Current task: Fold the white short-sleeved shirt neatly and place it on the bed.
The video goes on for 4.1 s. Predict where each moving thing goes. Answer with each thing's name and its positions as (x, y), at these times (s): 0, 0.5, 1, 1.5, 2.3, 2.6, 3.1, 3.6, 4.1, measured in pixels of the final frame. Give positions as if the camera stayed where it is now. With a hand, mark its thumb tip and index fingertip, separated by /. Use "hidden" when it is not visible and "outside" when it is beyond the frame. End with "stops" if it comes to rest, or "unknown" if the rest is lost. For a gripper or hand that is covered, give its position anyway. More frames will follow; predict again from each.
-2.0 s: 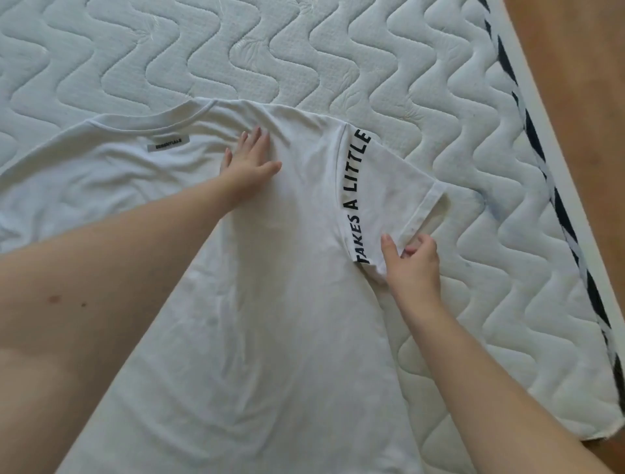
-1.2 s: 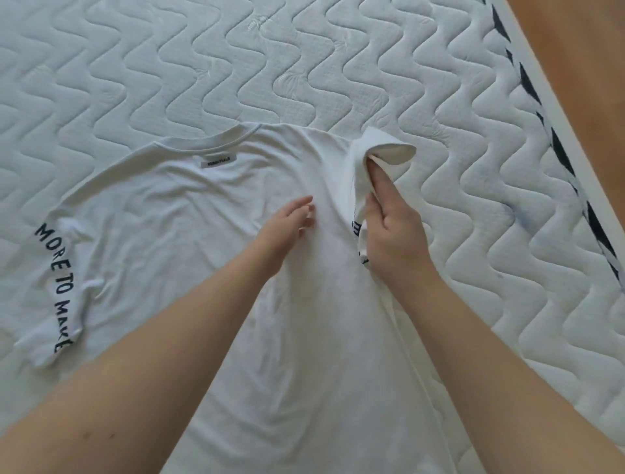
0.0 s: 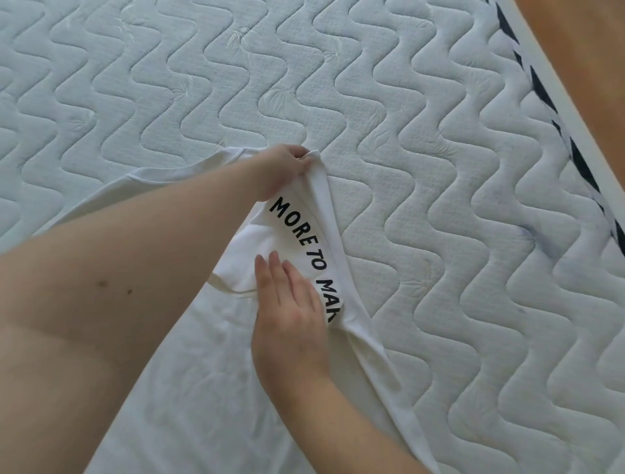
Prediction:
white short-sleeved shirt: (210, 347) (197, 339) (198, 337) (189, 333) (192, 361) (193, 356) (190, 362) (197, 358) (196, 375)
left hand: (320, 151)/(318, 166) (314, 152)/(308, 149) (311, 178)/(300, 178) (294, 163)/(275, 168) (295, 304)/(299, 335) (333, 343)/(327, 335) (318, 348)/(336, 359) (362, 411)/(368, 413) outside
right hand: (279, 311)/(263, 268) (233, 327)/(227, 288) (277, 331)/(292, 277) (276, 299)/(279, 298) (365, 345)/(368, 348) (380, 389)/(379, 390) (376, 445)/(391, 447) (399, 436)/(393, 455) outside

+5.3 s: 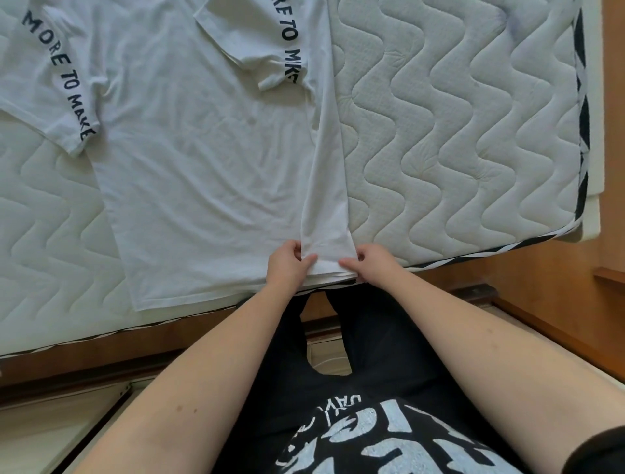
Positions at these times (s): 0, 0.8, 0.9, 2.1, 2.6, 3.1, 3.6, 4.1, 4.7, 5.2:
left hand: (314, 253)/(305, 252) (299, 175)/(299, 174) (298, 143)/(298, 137) (298, 96)/(288, 107) (298, 77)/(276, 67) (283, 71)/(280, 91) outside outside outside (223, 3)/(220, 30)
right hand: (338, 260)/(347, 265) (344, 185)/(346, 178) (343, 170)/(344, 160) (326, 102)/(341, 94) (323, 86)/(333, 78) (321, 64)/(335, 65) (310, 21)/(325, 18) (312, 10)/(329, 16) (319, 14)/(329, 19) (315, 15)/(330, 20)

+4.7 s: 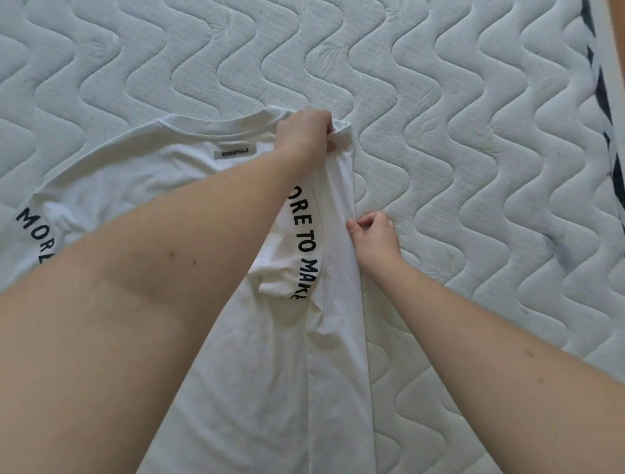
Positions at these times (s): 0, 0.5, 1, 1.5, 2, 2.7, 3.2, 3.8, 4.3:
white short-sleeved shirt: (220, 313) (221, 323) (216, 327) (217, 324) (218, 326) (219, 323) (220, 321) (217, 329) (222, 329)
left hand: (326, 139)/(324, 136) (248, 237)/(240, 254) (277, 292)/(273, 291) (324, 315)/(308, 306) (307, 313)/(305, 304) (318, 301)/(310, 312) (325, 364)/(319, 356) (323, 445)/(318, 440) outside
right hand: (350, 218)/(360, 222) (345, 220)/(360, 220) (304, 340)/(314, 337) (317, 366)/(321, 359) (332, 379)/(342, 371) (353, 389)/(367, 387) (352, 407)/(371, 422) (358, 463)/(362, 450) outside

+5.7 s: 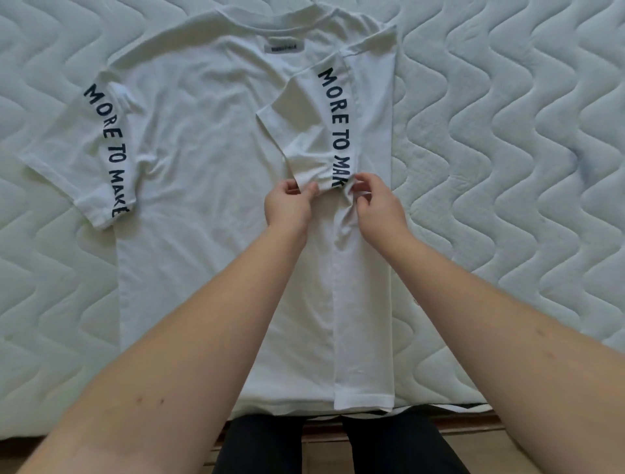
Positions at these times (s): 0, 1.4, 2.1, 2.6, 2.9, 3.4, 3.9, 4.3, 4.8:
white short-sleeved shirt: (259, 205) (259, 204) (256, 206) (255, 202) (253, 202) (251, 202) (258, 201) (266, 189) (250, 196)
left hand: (316, 184)/(309, 186) (271, 94)/(259, 98) (345, 171)/(343, 144) (325, 181)/(320, 165) (317, 193)/(317, 183) (330, 177)/(327, 152) (330, 192)/(328, 158) (332, 197)/(328, 159) (327, 184)/(328, 152)
right hand: (364, 196)/(355, 177) (314, 136)/(316, 104) (351, 101)/(360, 97) (358, 110)/(363, 126) (338, 76)/(343, 71) (326, 97)/(327, 64) (324, 103)/(327, 67) (357, 145)/(356, 110) (335, 262)/(347, 232)

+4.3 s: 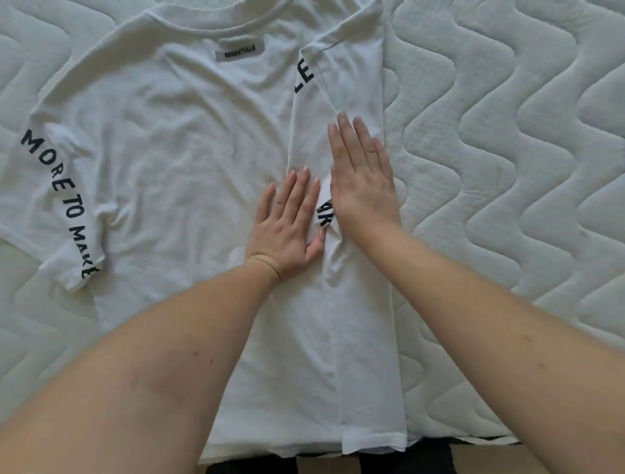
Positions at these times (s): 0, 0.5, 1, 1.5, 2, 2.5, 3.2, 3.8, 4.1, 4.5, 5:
white short-sleeved shirt: (239, 235) (224, 241) (218, 274) (208, 269) (214, 262) (260, 239) (272, 234) (271, 236) (272, 235) (277, 238) (276, 237)
left hand: (320, 225)/(311, 180) (311, 217)/(309, 176) (89, 301)/(85, 277) (14, 221)/(39, 222) (30, 154)/(32, 113) (68, 130)/(75, 86) (127, 60)/(110, 61) (141, 66)/(124, 71) (123, 77)/(123, 71) (127, 70)/(118, 62) (118, 62)/(121, 54)
right hand: (343, 167)/(337, 123) (329, 302)/(340, 267) (164, 273)/(170, 234) (96, 193)/(118, 174) (146, 137)/(139, 142) (177, 164)/(189, 156) (218, 162)/(237, 151) (232, 167)/(248, 151) (241, 166)/(247, 150) (247, 178)/(251, 173) (232, 167)/(240, 169)

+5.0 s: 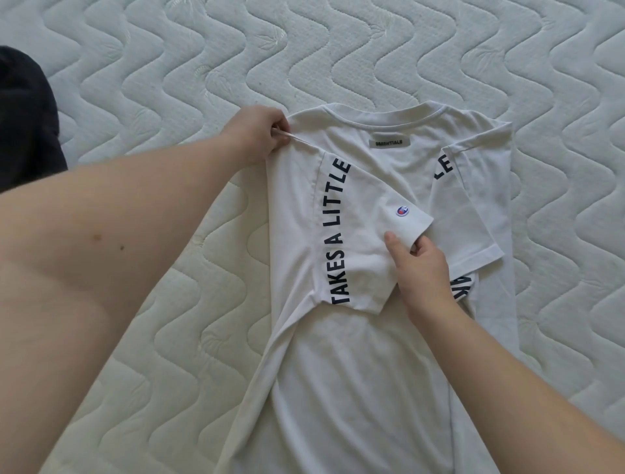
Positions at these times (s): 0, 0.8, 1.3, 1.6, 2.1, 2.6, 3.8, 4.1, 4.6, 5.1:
white short-sleeved shirt: (391, 303) (392, 314) (384, 321) (391, 324) (394, 322) (395, 317) (396, 324) (394, 316) stops
left hand: (283, 137)/(283, 132) (275, 240)/(282, 237) (275, 388)/(258, 383) (284, 423)/(269, 419) (273, 453)/(273, 439) outside (280, 411)/(270, 392) (283, 340)/(269, 332) (314, 312)/(316, 304) (318, 305)/(317, 287)
right hand: (386, 233)/(383, 235) (326, 287)/(308, 257) (340, 320)/(333, 294) (292, 346)/(300, 345) (323, 390)/(332, 382) outside (336, 382)/(351, 357) (326, 328)/(333, 341) (330, 307)/(336, 285) (344, 295)/(341, 293)

